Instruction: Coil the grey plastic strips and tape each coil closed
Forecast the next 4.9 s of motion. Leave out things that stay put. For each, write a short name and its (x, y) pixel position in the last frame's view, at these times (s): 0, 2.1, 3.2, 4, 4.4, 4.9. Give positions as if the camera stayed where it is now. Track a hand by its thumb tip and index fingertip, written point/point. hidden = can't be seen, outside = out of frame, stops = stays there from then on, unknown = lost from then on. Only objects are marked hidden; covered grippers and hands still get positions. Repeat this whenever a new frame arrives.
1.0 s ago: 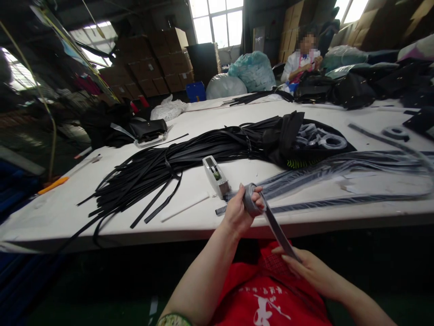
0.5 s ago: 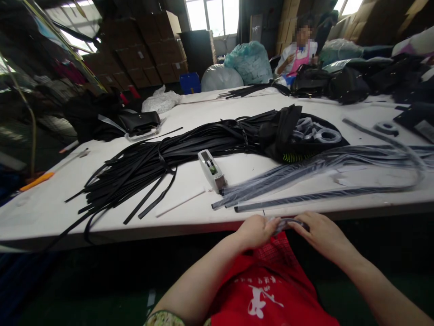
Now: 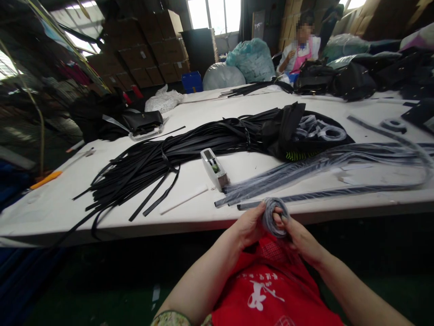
grey plastic strip: (275, 217) (282, 250) (275, 262) (273, 267) (272, 268) (276, 274)
small paper band: hidden (342, 165) (307, 183) (285, 261) (273, 261) (275, 245)
left hand: (265, 201)/(278, 212) (281, 241)/(277, 250) (272, 240)/(277, 251) (273, 238)/(278, 250) (274, 240)/(276, 251) (278, 256)/(279, 262)
right hand: (280, 218)/(271, 224) (343, 169)/(339, 169) (326, 185)/(320, 181) (306, 270)/(286, 262) (287, 266)/(269, 261) (276, 243)/(270, 236)

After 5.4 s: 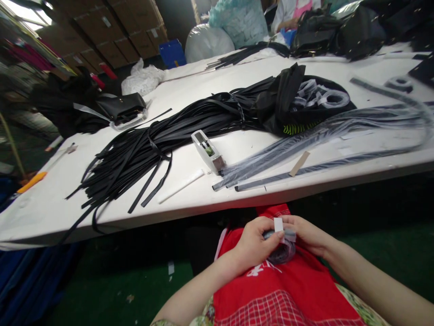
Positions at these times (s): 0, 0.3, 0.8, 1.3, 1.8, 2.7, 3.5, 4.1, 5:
grey plastic strip: (281, 247) (281, 245) (284, 245) (285, 245) (266, 233) (254, 227) (259, 224) (235, 203) (235, 203)
small paper band: (278, 225) (279, 226) (282, 229) (281, 229) (262, 219) (246, 222) (253, 224) (229, 202) (237, 201)
piece of clear tape: hidden hidden hidden hidden hidden hidden (219, 162) (230, 203) hidden
left hand: (282, 235)/(285, 233) (279, 229)/(280, 237) (283, 230)/(277, 234) (284, 236)/(273, 226) (269, 226)/(268, 218) (252, 227)/(247, 217) (255, 233)/(252, 219) (231, 207)/(228, 196) (238, 211)/(241, 203)
right hand: (278, 225)/(277, 230) (275, 220)/(278, 222) (282, 221)/(275, 226) (279, 231)/(281, 231) (279, 238)/(263, 219) (240, 170)/(236, 163) (217, 161)/(221, 164) (230, 207)/(240, 210) (232, 207)/(236, 213)

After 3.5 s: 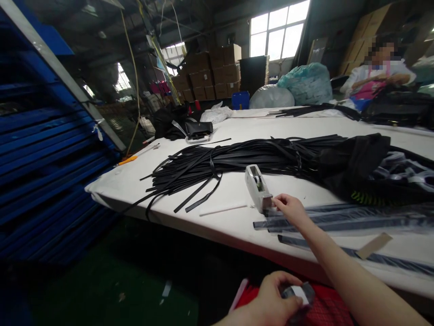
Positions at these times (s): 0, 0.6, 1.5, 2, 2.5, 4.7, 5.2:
grey plastic strip: (299, 299) (277, 253) (277, 254) (286, 250) outside stops
grey plastic strip: (403, 265) (403, 265) (403, 265) (403, 265) (403, 265) outside (374, 290)
small paper band: (299, 293) (279, 250) (292, 254) (301, 257) hidden hidden hidden
piece of clear tape: (271, 200) (282, 252) hidden hidden hidden hidden hidden
left hand: (302, 308)/(298, 286) (280, 256)/(279, 242) (291, 266)/(298, 259) (302, 269)/(308, 257) (307, 283)/(311, 263) unknown
right hand: (270, 198)/(272, 203) (285, 257)/(291, 266) (286, 258)/(284, 267) (301, 270)/(292, 260) outside (382, 291)/(365, 281) unknown

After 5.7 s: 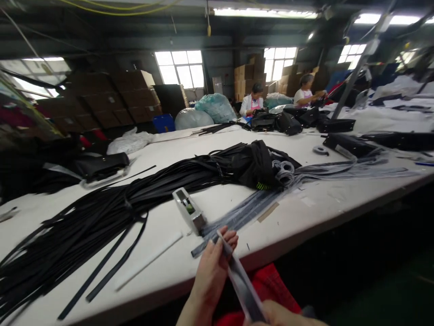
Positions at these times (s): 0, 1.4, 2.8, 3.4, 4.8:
grey plastic strip: (241, 281) (259, 270) (257, 265) (246, 262) (253, 264)
left hand: (224, 240)/(228, 233) (263, 278)/(264, 286) (250, 253)/(266, 290) (262, 265)/(254, 271) (253, 260)/(252, 287)
right hand: outside (275, 265)/(276, 275) (273, 264)/(265, 245) (279, 282)/(279, 300) (266, 258)/(265, 258)

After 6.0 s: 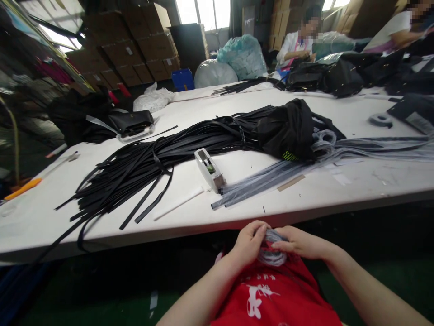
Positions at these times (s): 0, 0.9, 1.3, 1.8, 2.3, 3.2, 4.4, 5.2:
grey plastic strip: (273, 248) (268, 268) (268, 267) (267, 265) (267, 262) (272, 273) (267, 260) (252, 253)
small paper band: (290, 183) (290, 180) (287, 256) (285, 261) (283, 267) (270, 250) (265, 251) (248, 247)
left hand: (266, 229)/(271, 232) (268, 245)/(274, 254) (263, 238)/(274, 254) (263, 237)/(274, 252) (264, 237)/(274, 249) (274, 258)/(276, 266) (269, 255)/(260, 248) (265, 256)/(262, 247)
right hand: (270, 250)/(270, 250) (290, 189)/(290, 192) (306, 254)/(301, 258) unknown

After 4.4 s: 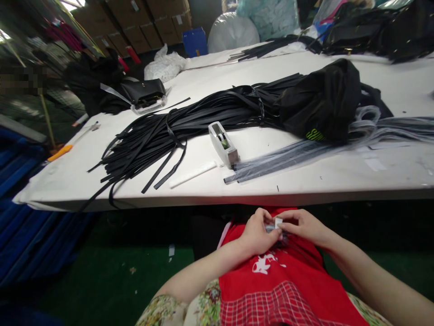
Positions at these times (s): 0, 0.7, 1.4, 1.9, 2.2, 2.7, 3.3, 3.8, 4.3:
grey plastic strip: (277, 233) (263, 225) (252, 217) (256, 222) (255, 216) (245, 196) (245, 196) (247, 191) (246, 199)
small paper band: (279, 224) (264, 218) (252, 214) (255, 220) (255, 214) (246, 195) (243, 196) (247, 191) (245, 192)
piece of clear tape: hidden hidden hidden (227, 150) (237, 165) (249, 197) (245, 197) hidden hidden
left hand: (280, 229)/(270, 222) (276, 229)/(273, 222) (255, 218)/(253, 207) (259, 224)/(256, 213) (259, 216)/(255, 205) (249, 201)/(245, 187) (248, 199)/(246, 189) (244, 184)/(244, 182) (241, 184)/(242, 184)
right hand: (277, 225)/(273, 225) (280, 229)/(262, 218) (248, 156)/(243, 156) (229, 149)/(229, 154) (238, 162)/(239, 167) (250, 202)/(254, 210) (250, 205)/(254, 213) (259, 198)/(251, 196) (252, 203)/(251, 195)

